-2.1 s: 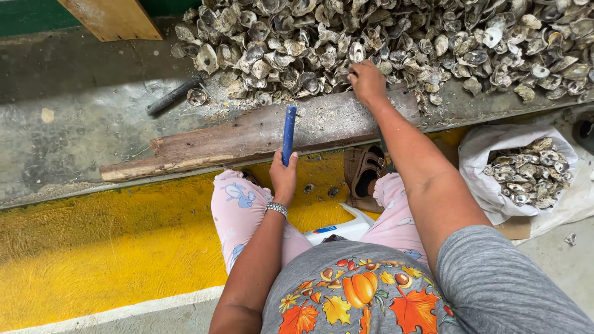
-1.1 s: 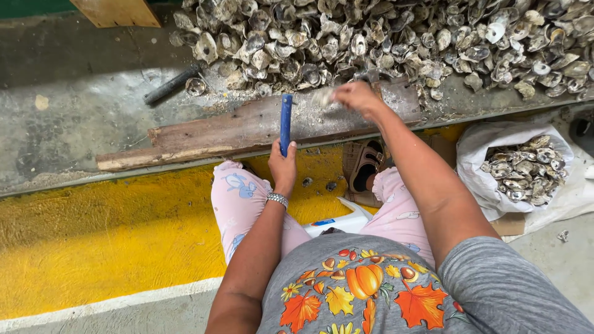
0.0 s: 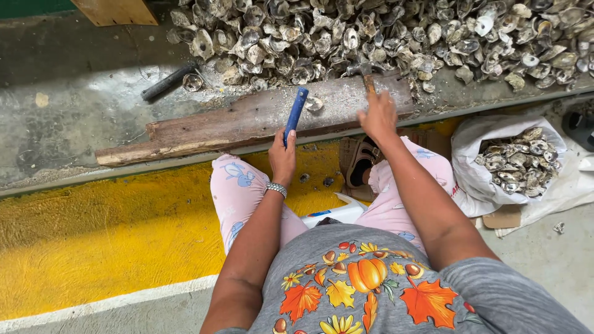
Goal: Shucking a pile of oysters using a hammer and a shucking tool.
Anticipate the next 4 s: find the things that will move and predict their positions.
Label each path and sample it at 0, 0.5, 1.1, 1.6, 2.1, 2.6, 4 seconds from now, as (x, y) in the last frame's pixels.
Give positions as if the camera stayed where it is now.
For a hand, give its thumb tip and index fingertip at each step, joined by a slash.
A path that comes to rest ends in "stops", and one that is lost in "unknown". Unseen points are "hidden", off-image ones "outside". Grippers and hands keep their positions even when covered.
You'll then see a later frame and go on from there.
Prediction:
blue shucking tool: (294, 116) (294, 114) (296, 113) (292, 115) (296, 115) (315, 120) (247, 115)
claw hammer with orange and black handle: (373, 96) (371, 102) (337, 112) (330, 120) (354, 96) stops
small oyster shell: (314, 104) (314, 104) (314, 104) (314, 104) (314, 104) (337, 113) hidden
left hand: (291, 130)/(287, 129) (291, 129)/(286, 128) (291, 129)/(286, 126) (290, 128)/(285, 127) (292, 130)/(287, 128) (305, 137)/(299, 126) (267, 131)/(263, 127)
right hand: (354, 113)/(364, 98) (363, 117)/(373, 113) (344, 136)/(351, 109) (342, 138)/(348, 112) (354, 111)/(358, 102) (335, 109)/(334, 112) (364, 122)/(381, 100)

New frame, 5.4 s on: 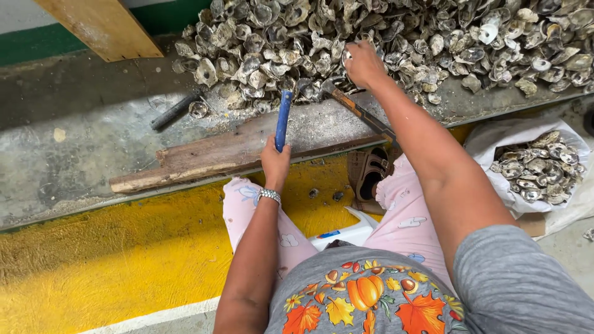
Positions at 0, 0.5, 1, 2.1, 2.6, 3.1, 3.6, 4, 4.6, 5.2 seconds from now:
blue shucking tool: (282, 122) (280, 117) (282, 116) (274, 128) (269, 135) stops
claw hammer with orange and black handle: (359, 110) (359, 110) (359, 110) (359, 110) (354, 113) (341, 126) (334, 138) (338, 135) stops
large whitish oyster shell: hidden hidden hidden (335, 124) (307, 139) (305, 130) (305, 125) (311, 126) (309, 127) (313, 131)
left hand: (287, 145)/(280, 137) (287, 144)/(280, 137) (288, 144)/(281, 136) (291, 139)/(275, 124) (303, 139)/(303, 134) (296, 128)/(294, 129) (300, 123)/(304, 126) stops
right hand: (350, 64)/(348, 48) (363, 39)/(353, 21) (357, 41)/(365, 21) (345, 130)/(336, 127) (347, 117)/(350, 103) (334, 130)/(335, 130) (326, 138)/(330, 145) (330, 136)/(332, 138) (327, 141)/(331, 139) (332, 135)/(339, 142)

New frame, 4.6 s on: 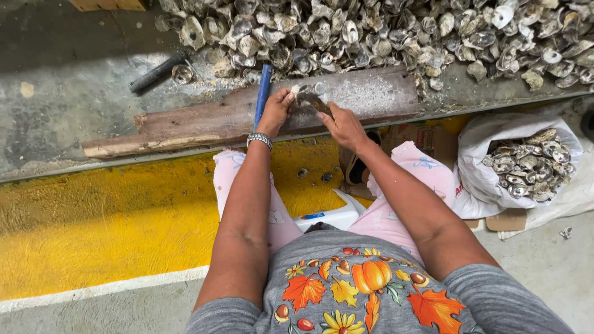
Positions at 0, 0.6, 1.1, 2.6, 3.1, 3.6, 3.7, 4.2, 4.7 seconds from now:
claw hammer with orange and black handle: (329, 111) (333, 111) (339, 104) (337, 108) (346, 104) (338, 114) (333, 112) (337, 102) (351, 103)
left hand: (293, 92)/(299, 92) (296, 94)/(298, 95) (299, 92)/(298, 94) (295, 96)/(295, 94) (296, 95)/(294, 92) (294, 99)/(293, 98) (295, 98)/(294, 102) (296, 98)/(290, 112) (295, 105)/(293, 102)
right hand: (319, 111)/(323, 109) (325, 105)/(331, 113) (337, 99)/(331, 111) (328, 103)/(329, 113) (337, 103)/(343, 114) (333, 118)/(340, 103) (329, 118)/(335, 103) (330, 118)/(333, 107) (343, 109)/(347, 99)

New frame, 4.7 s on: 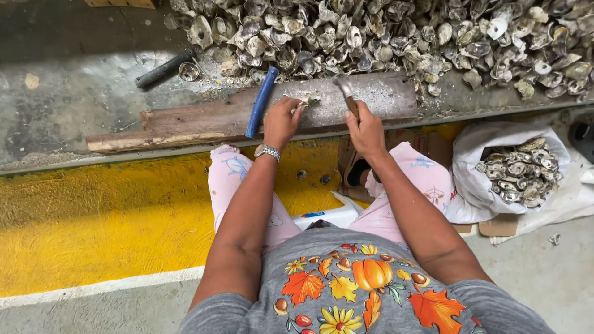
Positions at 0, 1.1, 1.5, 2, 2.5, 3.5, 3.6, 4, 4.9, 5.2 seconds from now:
blue shucking tool: (262, 102) (268, 102) (295, 131) (304, 131) (301, 129) (303, 132) (313, 136) (314, 134) (316, 131) (299, 124)
claw hammer with orange and black handle: (354, 109) (368, 170) (371, 171) (374, 176) (350, 160) (373, 109) (377, 117) stops
large whitish oyster shell: (303, 102) (309, 119) (309, 119) (309, 119) (309, 119) (319, 114) (331, 118) (337, 107) (338, 108) (355, 110)
left hand: (299, 108)/(297, 105) (261, 120)/(256, 111) (285, 144)/(278, 129) (287, 146)/(285, 128) (285, 146)/(283, 127) (295, 147)/(289, 131) (300, 150)/(297, 134) (299, 149)/(296, 132) (301, 146)/(297, 129) (293, 138)/(284, 120)
right hand: (346, 113)/(350, 104) (354, 151)/(360, 133) (356, 148)/(355, 144) (357, 153)/(360, 137) (339, 143)/(341, 131) (360, 104)/(367, 93) (342, 97)/(347, 91) (332, 108)/(332, 103) (337, 105)/(340, 103) (356, 108)/(356, 104)

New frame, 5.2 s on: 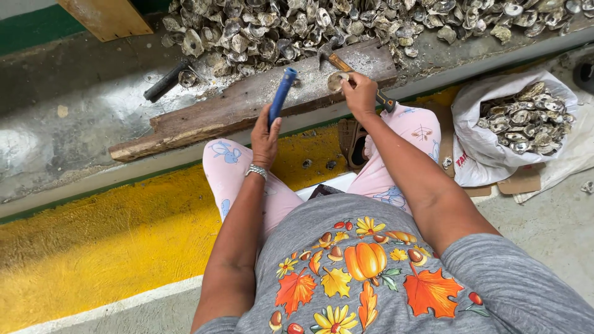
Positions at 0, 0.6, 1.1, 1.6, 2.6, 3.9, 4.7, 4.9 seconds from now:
blue shucking tool: (279, 98) (279, 103) (266, 102) (268, 102) (273, 103) (283, 101) (280, 102) (289, 103)
claw hammer with orange and black handle: (357, 79) (357, 79) (357, 79) (357, 79) (357, 79) (343, 88) (334, 81) (341, 74)
large whitish oyster shell: (337, 82) (524, 104) hidden hidden hidden hidden hidden hidden
small grey oyster shell piece: (296, 82) (296, 82) (296, 82) (304, 81) (316, 81) (297, 87) (297, 87) (307, 88)
left hand: (280, 118)/(270, 102) (278, 121)/(270, 111) (269, 118)/(261, 113) (271, 118)/(263, 114) (275, 120)/(265, 113) (280, 119)/(272, 110) stops
right hand: (339, 80)/(338, 77) (469, 101)/(459, 108) (322, 83)/(320, 83) (306, 87)/(305, 82) (318, 79)/(323, 78) (337, 92)/(341, 88) (335, 90)/(338, 80) (341, 81)/(347, 69)

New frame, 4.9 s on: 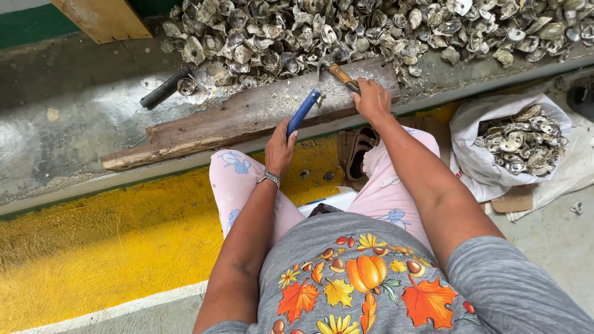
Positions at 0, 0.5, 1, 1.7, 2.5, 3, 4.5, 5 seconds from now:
blue shucking tool: (302, 112) (317, 121) (318, 125) (283, 104) (276, 105) (277, 103) (276, 100) (283, 103)
small grey oyster shell piece: (320, 99) (338, 107) (335, 109) (425, 87) hidden hidden hidden hidden
grey-brown oyster shell: hidden hidden hidden hidden hidden (368, 43) (304, 91) (304, 91)
left hand: (295, 131)/(288, 119) (304, 138)/(300, 122) (305, 143)/(304, 126) (282, 123)/(272, 112) (278, 123)/(271, 116) (279, 120)/(271, 114) stops
right hand: (352, 94)/(359, 82) (337, 102)/(334, 101) (333, 106)/(332, 104) (432, 90)/(430, 82) (427, 124)/(427, 126) (365, 49)/(363, 48) (330, 88)/(333, 75) (359, 101)/(370, 91)

